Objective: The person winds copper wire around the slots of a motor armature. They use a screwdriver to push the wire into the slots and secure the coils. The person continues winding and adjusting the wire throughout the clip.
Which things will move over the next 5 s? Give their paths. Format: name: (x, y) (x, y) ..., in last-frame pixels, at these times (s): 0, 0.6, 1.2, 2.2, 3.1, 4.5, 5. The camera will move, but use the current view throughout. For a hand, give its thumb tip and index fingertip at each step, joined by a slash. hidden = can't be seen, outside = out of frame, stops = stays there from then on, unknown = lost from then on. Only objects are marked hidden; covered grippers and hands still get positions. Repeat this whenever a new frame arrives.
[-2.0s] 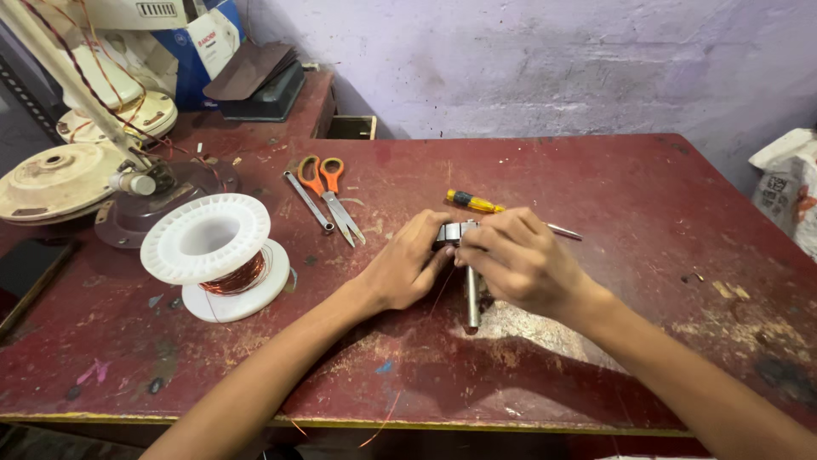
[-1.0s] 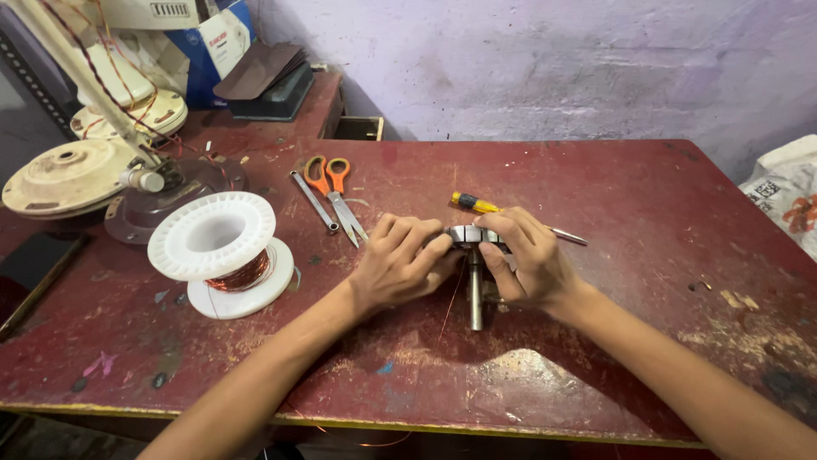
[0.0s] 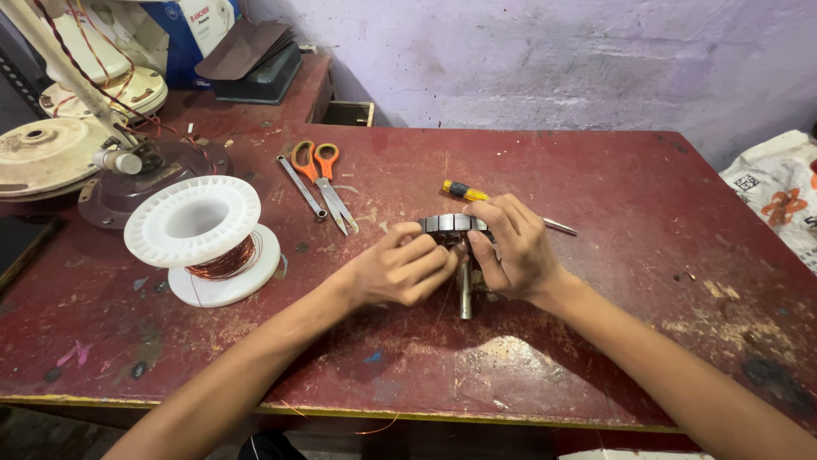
metal motor armature with shaft: (461, 231) (464, 228) (490, 222) (454, 227) (457, 224) (472, 231) (469, 230)
loose copper wire strand: (444, 304) hidden hidden (409, 369) (413, 343) (406, 389) (418, 345)
left hand: (453, 259)/(453, 254) (467, 277)/(488, 261) (459, 247)/(462, 188) (446, 241)/(438, 199) (442, 238)/(432, 206) stops
right hand: (472, 231)/(472, 214) (471, 235)/(474, 212) (403, 302)/(404, 243) (463, 238)/(453, 236) (452, 261)/(438, 256) (452, 316)/(452, 317) (438, 310)/(426, 305)

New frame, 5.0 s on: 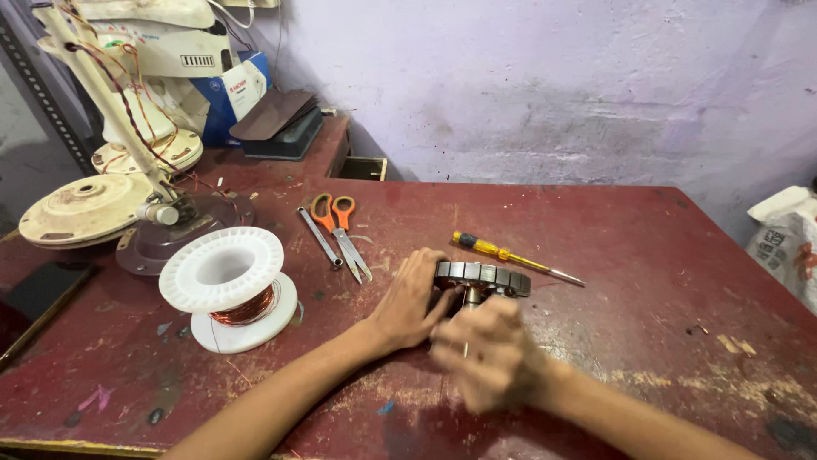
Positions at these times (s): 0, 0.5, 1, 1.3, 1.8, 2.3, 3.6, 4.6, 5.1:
loose copper wire strand: (433, 394) (444, 352) (427, 398) outside (432, 370) (417, 408) (432, 354) stops
right hand: (452, 358)/(441, 353) (459, 297)/(468, 292) (449, 325)/(443, 328) (422, 390)/(421, 388) (459, 319)/(450, 311) (468, 301)/(463, 299) (472, 295)/(473, 265) (470, 290)/(479, 263) (482, 291)/(480, 261)

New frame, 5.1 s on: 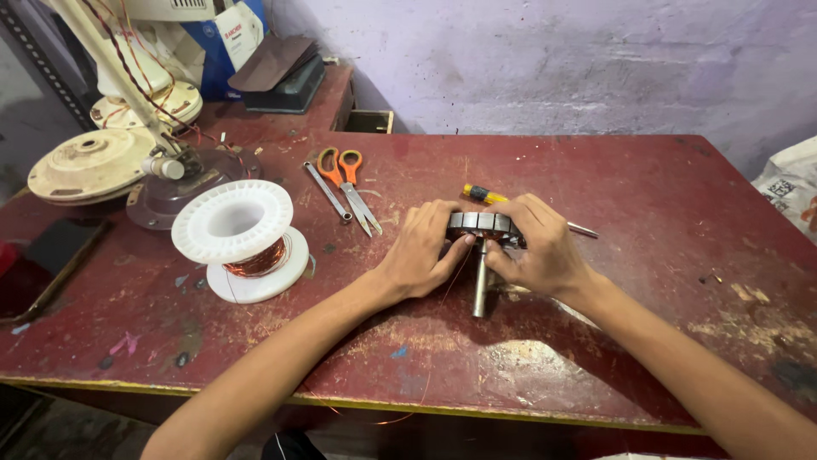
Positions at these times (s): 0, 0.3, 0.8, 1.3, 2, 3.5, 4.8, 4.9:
loose copper wire strand: (442, 307) (442, 307) (442, 307) (442, 307) (442, 307) (442, 307) (456, 293) (456, 292)

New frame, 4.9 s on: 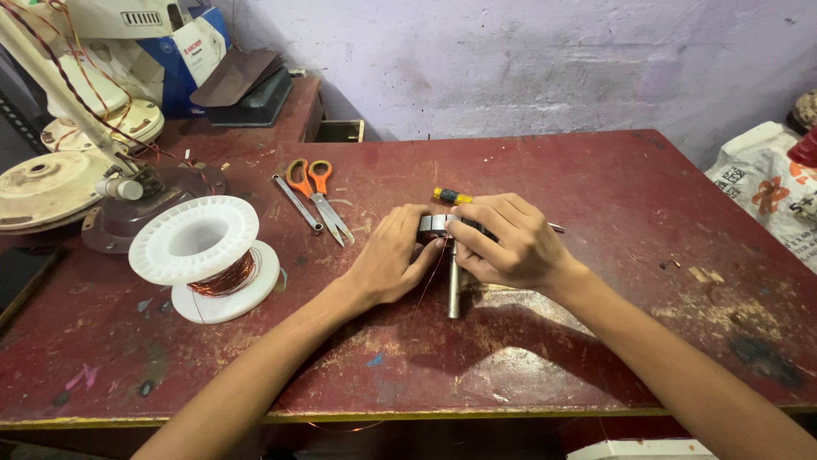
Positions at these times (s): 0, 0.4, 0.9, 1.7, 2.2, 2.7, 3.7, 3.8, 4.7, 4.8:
loose copper wire strand: (423, 294) (423, 296) (423, 297) (418, 302) (423, 293) (421, 298) (398, 329) (399, 329) (404, 301) (402, 301)
left hand: (438, 243)/(427, 213) (439, 242)/(429, 210) (435, 244)/(428, 209) (436, 244)/(429, 210) (423, 258)/(426, 210) (433, 250)/(429, 210) (429, 236)/(429, 210) stops
right hand: (461, 235)/(455, 223) (459, 240)/(454, 223) (449, 251)/(457, 214) (449, 245)/(460, 216) (457, 246)/(458, 216) (455, 240)/(463, 214) (442, 229)/(448, 216) (443, 225)/(447, 213) (503, 190)/(504, 192) (510, 191)/(511, 194)

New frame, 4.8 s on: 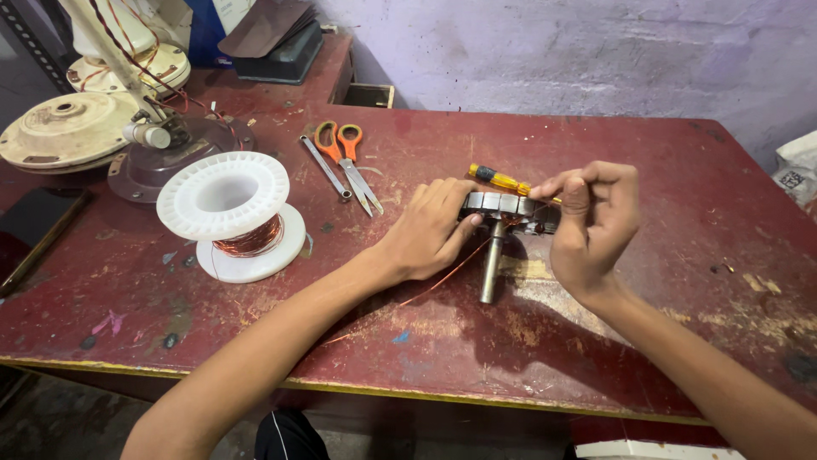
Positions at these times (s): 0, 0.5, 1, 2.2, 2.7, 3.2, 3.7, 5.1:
yellow screwdriver: (521, 188) (521, 188) (521, 188) (539, 182) (699, 160) (622, 212) (569, 258) (609, 313)
loose copper wire strand: (440, 282) (493, 323) (475, 363) (453, 405) stops
left hand: (474, 219)/(474, 191) (481, 223)/(468, 188) (477, 219)/(470, 187) (494, 240)/(485, 182) (488, 246)/(487, 185) (485, 248)/(487, 188) (482, 250)/(487, 186) (478, 247)/(488, 184)
right hand: (575, 175)/(574, 179) (539, 239)/(533, 246) (484, 287)/(478, 292) (574, 213)/(582, 212) (612, 153)/(614, 155) (515, 208)/(519, 208) (502, 222)/(505, 218) (549, 229)/(544, 228)

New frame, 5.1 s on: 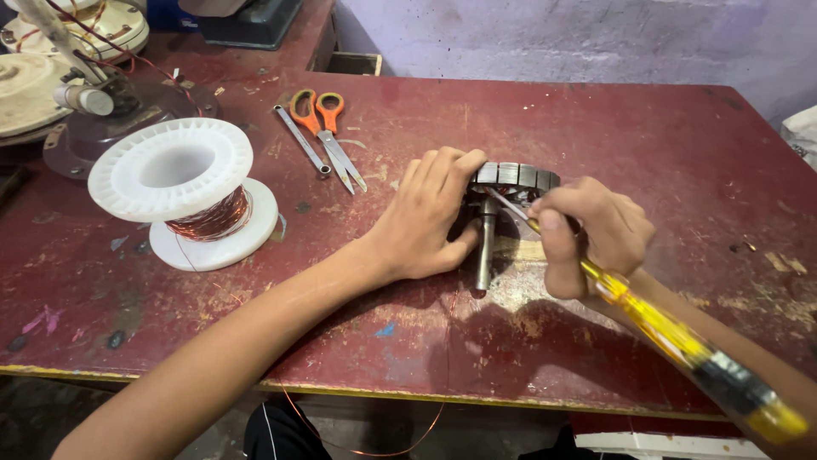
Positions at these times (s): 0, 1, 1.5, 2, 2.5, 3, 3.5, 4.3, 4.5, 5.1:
metal motor armature with shaft: (506, 184) (502, 182) (502, 181) (496, 193) (496, 194) (498, 228) (487, 194) (489, 239) (494, 254) (496, 184)
yellow screwdriver: (632, 307) (656, 254) (637, 258) (570, 161) (563, 157) (492, 162) (547, 141) (506, 179) (480, 182) (706, 164)
left hand: (470, 230)/(480, 155) (471, 229)/(479, 154) (473, 228)/(483, 156) (491, 234)/(496, 152) (463, 218)/(499, 153) (471, 217)/(486, 183) (459, 214)/(477, 172) (453, 233)/(481, 172) (453, 231)/(481, 174) (452, 189)/(473, 158)
right hand: (553, 206)/(547, 205) (548, 183)/(556, 204) (532, 174)/(565, 217) (507, 137)/(528, 184) (512, 129)/(525, 175) (484, 158)/(504, 177) (491, 151)/(497, 171) (481, 156)/(505, 190) (475, 162)/(494, 202) (644, 81)/(585, 90)

